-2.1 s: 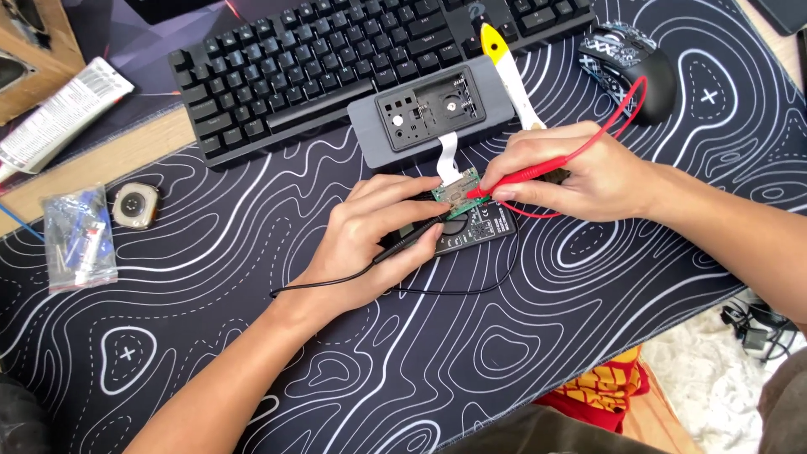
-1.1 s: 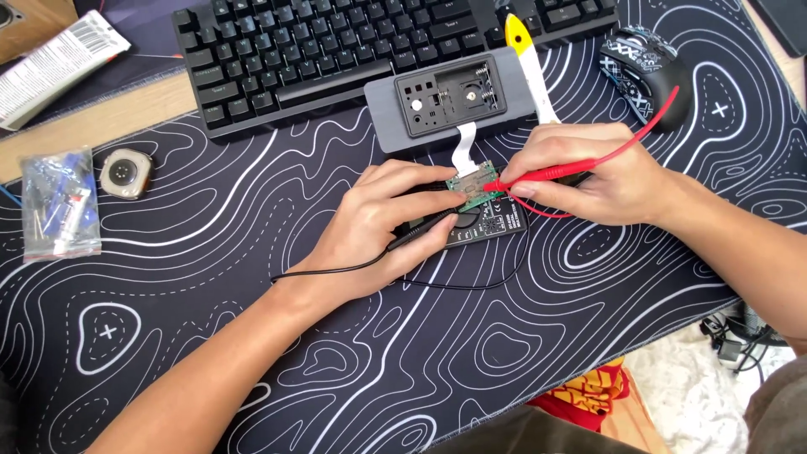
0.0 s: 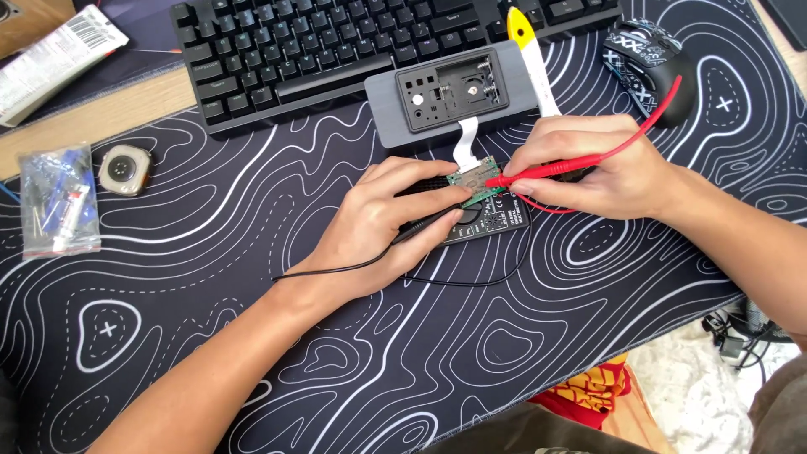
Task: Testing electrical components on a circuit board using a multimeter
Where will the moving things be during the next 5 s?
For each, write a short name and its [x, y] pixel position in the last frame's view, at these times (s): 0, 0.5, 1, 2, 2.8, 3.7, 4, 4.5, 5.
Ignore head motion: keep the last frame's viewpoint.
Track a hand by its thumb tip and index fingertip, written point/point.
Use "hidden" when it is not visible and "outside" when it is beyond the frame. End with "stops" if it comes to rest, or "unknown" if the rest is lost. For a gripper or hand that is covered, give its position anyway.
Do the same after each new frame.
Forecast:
red multimeter probe: [542, 170] [547, 174] [547, 174] [550, 176] [549, 175] [547, 176] [551, 172] [557, 180] [556, 171]
small green circuit board: [478, 182] [481, 179] [481, 179] [486, 180] [486, 180] [475, 184] [478, 181] [494, 175] [482, 179]
left hand: [457, 216]/[469, 192] [456, 214]/[468, 192] [455, 216]/[469, 194] [461, 215]/[477, 196] [466, 218]/[477, 197] [456, 216]/[466, 196] [459, 217]/[469, 194] [471, 206]/[480, 192] [455, 206]/[461, 197]
right hand: [515, 192]/[504, 173] [517, 195]/[507, 174] [517, 195]/[506, 175] [521, 196]/[509, 179] [521, 195]/[510, 176] [521, 193]/[509, 180] [525, 189]/[511, 167] [530, 199]/[513, 175] [518, 190]/[510, 173]

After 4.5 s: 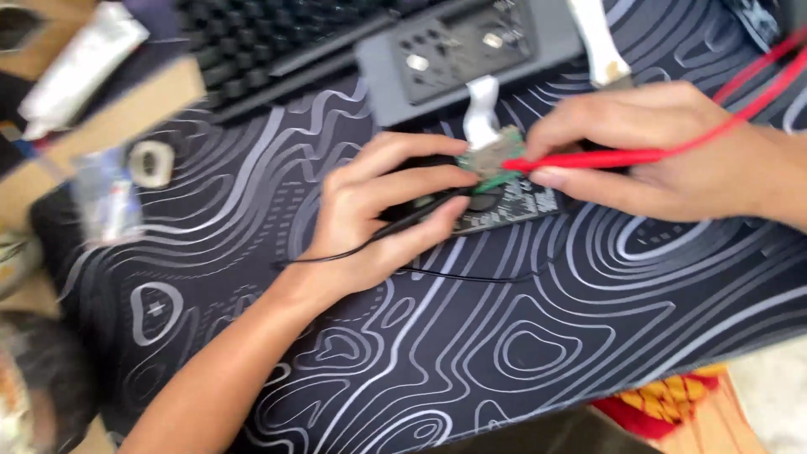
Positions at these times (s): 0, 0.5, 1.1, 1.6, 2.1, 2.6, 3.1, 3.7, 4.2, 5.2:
red multimeter probe: [585, 159] [585, 147] [598, 130] [593, 135] [596, 137] [595, 140] [589, 141] [596, 141] stops
black multimeter probe: [416, 216] [401, 217] [399, 216] [407, 216] [404, 214] [402, 218] [404, 213] [399, 218] [399, 220] [392, 217]
small green circuit board: [493, 159] [483, 161] [477, 159] [477, 158] [480, 158] [480, 160] [480, 159] [474, 160] stops
left hand: [462, 200]/[474, 181] [447, 198]/[454, 186] [447, 190]/[451, 177] [449, 191]/[457, 176] [448, 190]/[456, 172] [447, 194]/[455, 179] [449, 190]/[457, 175] [446, 192]/[451, 182] stops
right hand: [547, 186]/[526, 153] [531, 174]/[523, 151] [540, 152]/[533, 129] [537, 158]/[535, 133] [540, 159]/[528, 138] [535, 160]/[532, 138] [530, 160]/[527, 138] [540, 159]/[540, 135] stops

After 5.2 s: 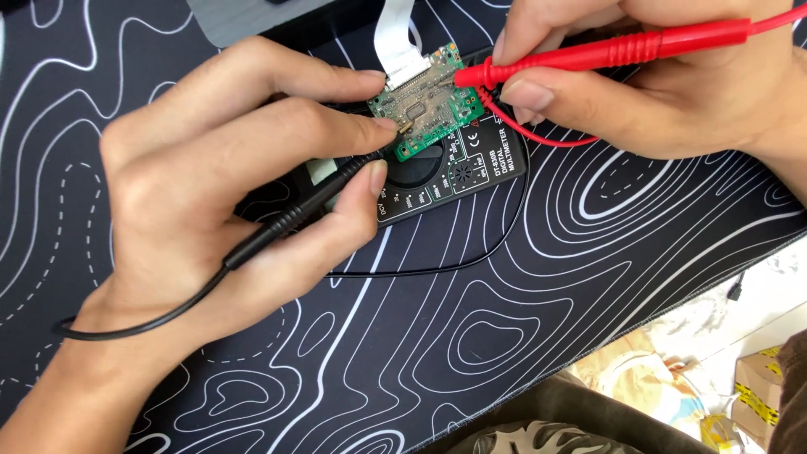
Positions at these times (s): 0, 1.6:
black multimeter probe: [304, 208] [320, 218]
right hand: [513, 91]/[508, 48] [516, 94]/[501, 66]

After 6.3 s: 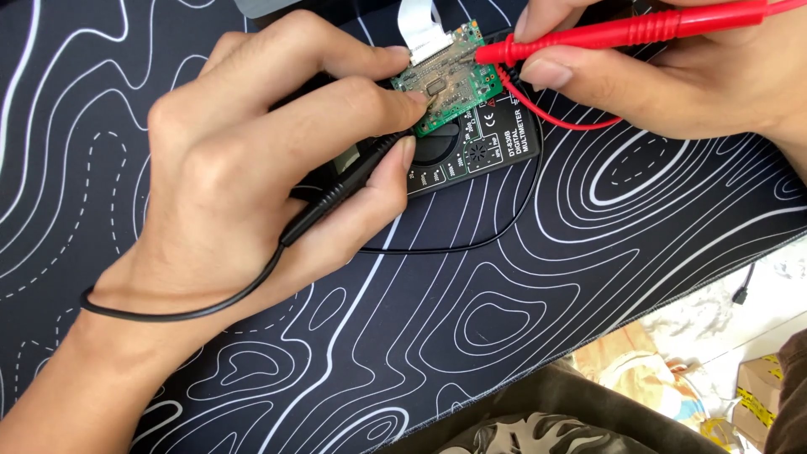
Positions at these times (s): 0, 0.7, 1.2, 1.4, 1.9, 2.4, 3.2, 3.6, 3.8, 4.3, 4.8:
red multimeter probe: hidden hidden hidden outside outside outside outside outside outside outside [626, 14]
black multimeter probe: [340, 189] [339, 184] [339, 170] [329, 181] [338, 177] [338, 178] [341, 172] [358, 186] [355, 190] [355, 184] [352, 199]
small green circuit board: [448, 79] [447, 64] [436, 51] [413, 79] [425, 87] [429, 84] [440, 74] [445, 68] [446, 70] [443, 70] [450, 102]
left hand: [408, 136]/[414, 114] [404, 130]/[408, 107] [403, 135]/[409, 101] [381, 154]/[386, 139] [392, 156]/[412, 122] [395, 156]/[413, 116] [403, 151]/[424, 93] [411, 150]/[427, 93] [410, 148]/[425, 91] [410, 147]/[425, 93] [408, 161]/[434, 110]

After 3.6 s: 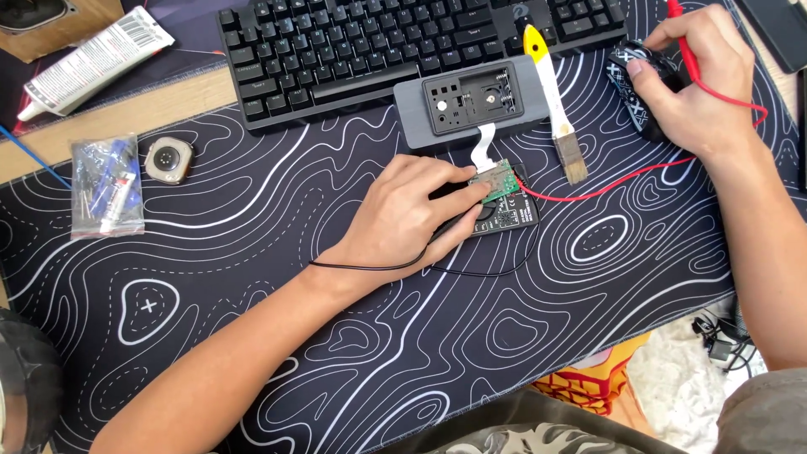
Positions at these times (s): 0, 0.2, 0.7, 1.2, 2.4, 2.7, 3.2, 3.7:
red multimeter probe: [685, 40] [682, 46] [654, 82] [564, 170] [564, 178] [561, 191] [560, 186] [563, 184]
right hand: [635, 59]/[652, 44] [634, 60]/[651, 51] [628, 76]/[610, 81] [529, 174]/[522, 167] [539, 185]/[525, 181] [538, 207]/[525, 186] [540, 200]/[525, 184] [539, 197]/[526, 180]

